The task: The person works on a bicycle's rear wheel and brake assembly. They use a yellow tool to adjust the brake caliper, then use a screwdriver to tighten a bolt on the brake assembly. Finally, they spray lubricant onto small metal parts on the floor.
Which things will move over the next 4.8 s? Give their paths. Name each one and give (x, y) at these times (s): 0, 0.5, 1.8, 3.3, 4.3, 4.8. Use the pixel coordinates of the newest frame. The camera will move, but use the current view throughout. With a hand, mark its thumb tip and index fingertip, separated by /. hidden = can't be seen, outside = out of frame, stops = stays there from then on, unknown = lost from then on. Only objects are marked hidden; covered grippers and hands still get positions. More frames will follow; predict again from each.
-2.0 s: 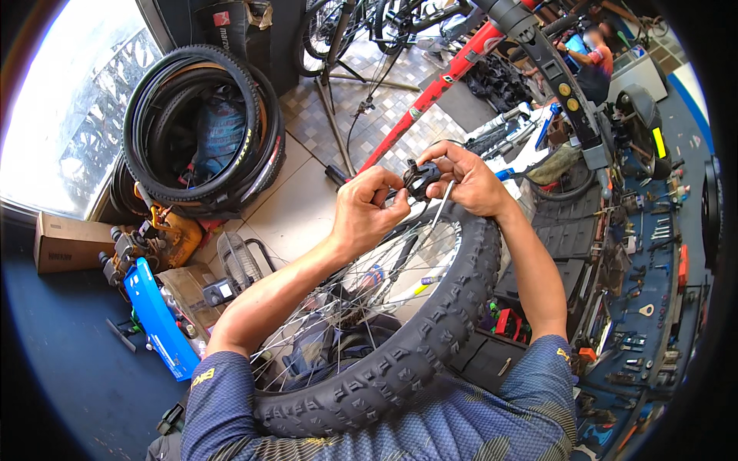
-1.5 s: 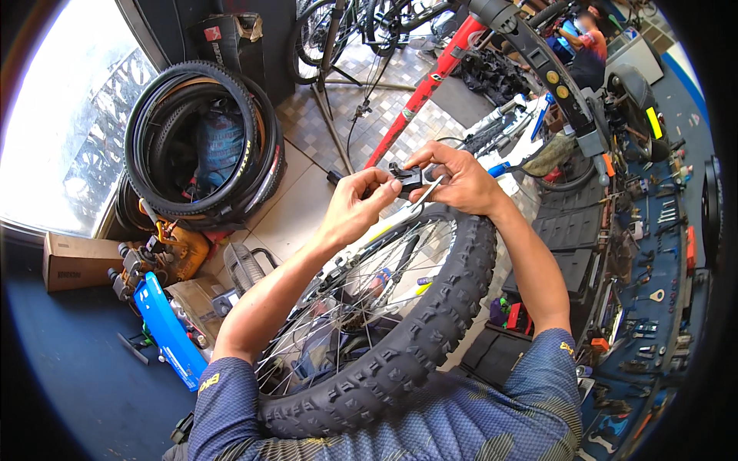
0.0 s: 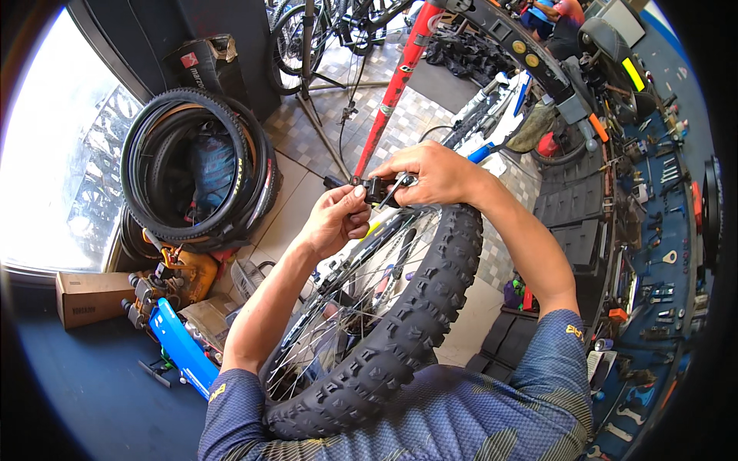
black brake caliper: (377, 189) (374, 192) (376, 176) (397, 164) (389, 176) (388, 174)
L-shaped hex key: (391, 192) (388, 195) (391, 187) (419, 188) (409, 188) (409, 186)
left hand: (358, 186)/(360, 198) (358, 190)/(361, 200) (363, 188)/(360, 192) (383, 179)/(378, 172) (375, 175)/(374, 177) (375, 183)/(365, 174)
right hand: (398, 194)/(374, 174) (397, 196)/(379, 180) (395, 183)/(374, 166) (402, 178)/(385, 154) (392, 198)/(379, 167) (393, 194)/(381, 164)

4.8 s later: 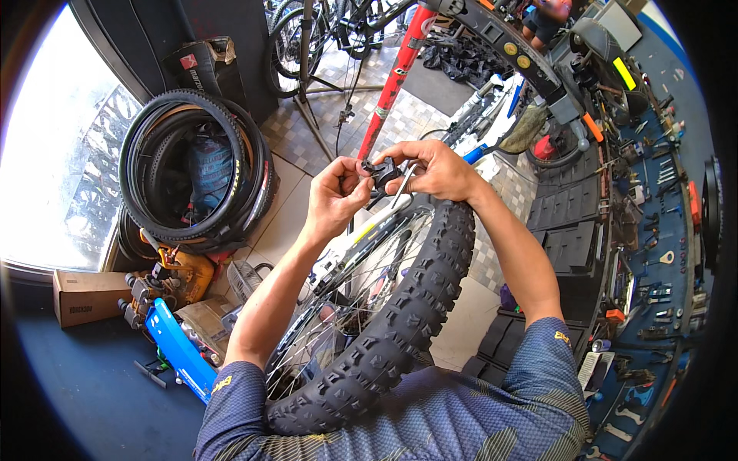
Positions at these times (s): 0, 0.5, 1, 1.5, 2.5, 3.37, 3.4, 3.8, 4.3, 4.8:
black brake caliper: (382, 174) (384, 173) (383, 171) (383, 171) (386, 168) (384, 175) (384, 174) (386, 177) (383, 183) (370, 192)
L-shaped hex key: (402, 186) (403, 184) (403, 185) (403, 187) (404, 187) (403, 195) (403, 195) (411, 194) (410, 198) (389, 203)
left hand: (369, 183)/(360, 174) (372, 177)/(349, 175) (370, 178)/(348, 173) (370, 177)/(350, 171) (370, 179)/(363, 176) (370, 182)/(364, 178) (370, 182)/(364, 178) (372, 190)/(363, 182) (362, 201)/(353, 190) (284, 230)/(280, 230)
right hand: (387, 194)/(375, 165) (387, 191)/(376, 165) (388, 189)/(379, 167) (389, 188)/(377, 165) (389, 183)/(378, 161) (388, 188)/(377, 167) (388, 189)/(377, 168) (391, 190)/(377, 167) (393, 198)/(376, 175) (372, 207)/(362, 184)

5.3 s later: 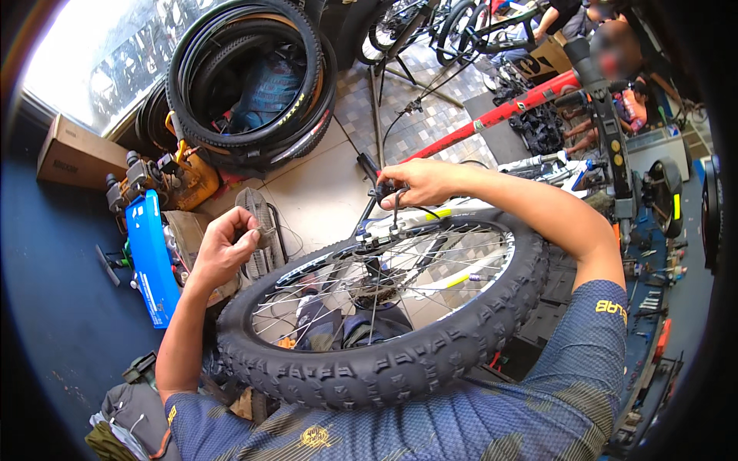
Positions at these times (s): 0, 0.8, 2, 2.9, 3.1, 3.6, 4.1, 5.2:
black brake caliper: (385, 190) (396, 225) hidden hidden hidden hidden hidden hidden
L-shaped hex key: (395, 209) (409, 251) hidden (412, 437) (445, 426) hidden hidden hidden
blue spray can with red straw: hidden hidden hidden hidden (539, 419) (539, 419) (527, 409) (377, 383)
small dark brake pad: (261, 234) (261, 252) (280, 414) (424, 436) (448, 439) (505, 403) (515, 373) (429, 391)
left hand: (260, 232)/(255, 231) (253, 245)/(251, 245) (276, 424)/(268, 415) (420, 441)/(420, 436) (447, 442)/(446, 439) (508, 403)/(505, 403) (520, 370)/(517, 371) (427, 395)/(429, 393)
right hand: (384, 209)/(383, 189) (398, 247)/(428, 228) (597, 309)/(586, 279) (418, 438)/(406, 438) (427, 444)/(414, 445) (525, 432)/(529, 435) (534, 405)/(534, 414) (391, 389)/(362, 388)

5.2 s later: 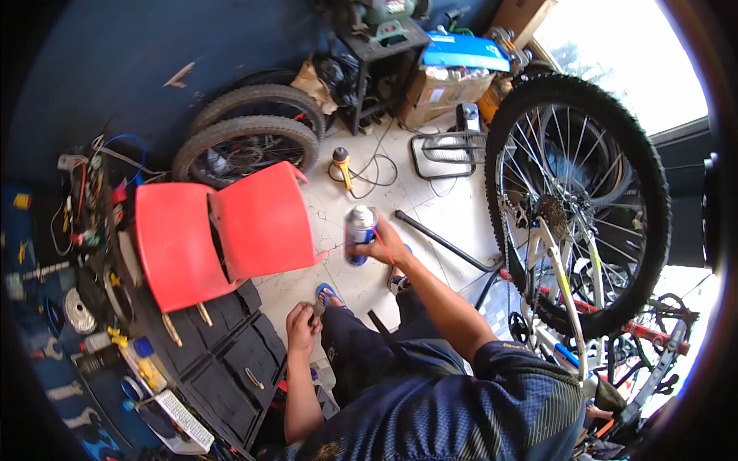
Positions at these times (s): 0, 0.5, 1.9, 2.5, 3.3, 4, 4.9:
blue spray can with red straw: (360, 235) (426, 208) (399, 191) (411, 185) (405, 195) (398, 204) (377, 210)
small dark brake pad: (317, 309) (378, 218) hidden (368, 208) (367, 208) (357, 195) (353, 207)
left hand: (310, 306)/(313, 308) (377, 214)/(374, 219) (370, 214)/(368, 206) (371, 209)/(369, 205) (366, 205)/(367, 202) (354, 196)/(353, 193) (349, 206)/(348, 203)
right hand: (352, 251)/(356, 215) (417, 215)/(428, 200) (413, 200)/(410, 183) (406, 184)/(406, 168) (403, 183)/(403, 166) (391, 204)/(386, 183) (378, 217)/(367, 200)

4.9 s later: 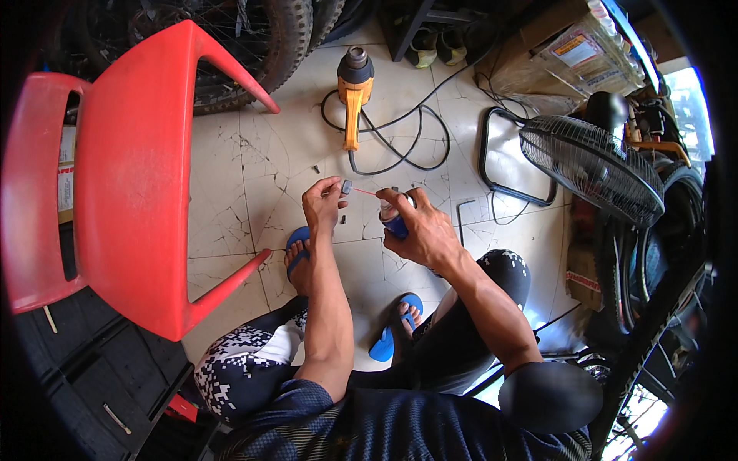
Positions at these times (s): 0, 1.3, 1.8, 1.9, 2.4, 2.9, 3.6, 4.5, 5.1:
blue spray can with red straw: (394, 219) (449, 203) (427, 246) (429, 245) (421, 245) (422, 242) (475, 176) (482, 177) (482, 177)
small dark brake pad: (346, 188) (381, 197) (372, 197) (373, 197) (375, 200) (374, 201) (320, 176) (354, 160) (385, 146)
small dark brake pad: (395, 192) (395, 192) (395, 192) (395, 192) (395, 192) (395, 192) (395, 192) (395, 192) (409, 166)
yellow heat gun: (354, 92) (354, 92) (354, 92) (354, 92) (354, 92) (354, 92) (354, 92) (354, 73) (366, 75)
left hand: (338, 183)/(339, 177) (375, 195)/(374, 189) (368, 196)/(365, 189) (369, 197)/(366, 189) (372, 200)/(369, 191) (370, 202)/(368, 192) (330, 174)/(321, 169) (363, 127)/(364, 123) (381, 141)/(378, 138)
right hand: (393, 238)/(383, 191) (468, 199)/(490, 177) (436, 209)/(448, 198) (425, 211)/(439, 196) (407, 216)/(422, 198) (409, 213)/(424, 195) (473, 170)/(503, 160) (414, 163)/(420, 152) (407, 176)/(412, 172)

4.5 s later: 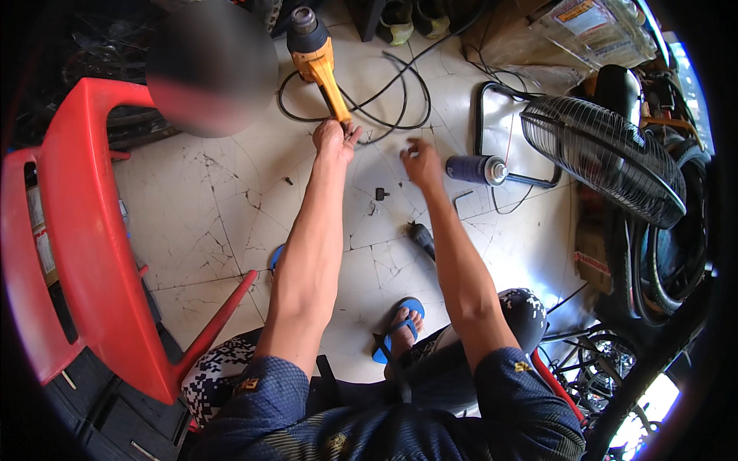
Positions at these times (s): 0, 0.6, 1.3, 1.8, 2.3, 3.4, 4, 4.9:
small dark brake pad: (328, 166) (358, 149) (395, 187) (395, 192) (398, 193) (398, 194) (396, 191) (392, 199)
small dark brake pad: (381, 194) (390, 167) (403, 182) (404, 184) (408, 181) (405, 189) (409, 177) (400, 194)
left hand: (338, 122)/(338, 117) (352, 145)/(349, 141) (386, 178)/(381, 173) (384, 185)/(378, 180) (386, 184)/(379, 180) (387, 184)/(382, 181) (382, 183)/(379, 179) (384, 187)/(384, 186)
right hand: (400, 155)/(406, 141) (390, 179)/(395, 172) (413, 194)/(412, 179) (416, 184)/(426, 172) (411, 193)/(415, 180) (408, 200)/(409, 190) (414, 192)/(414, 181) (410, 200)/(410, 189)

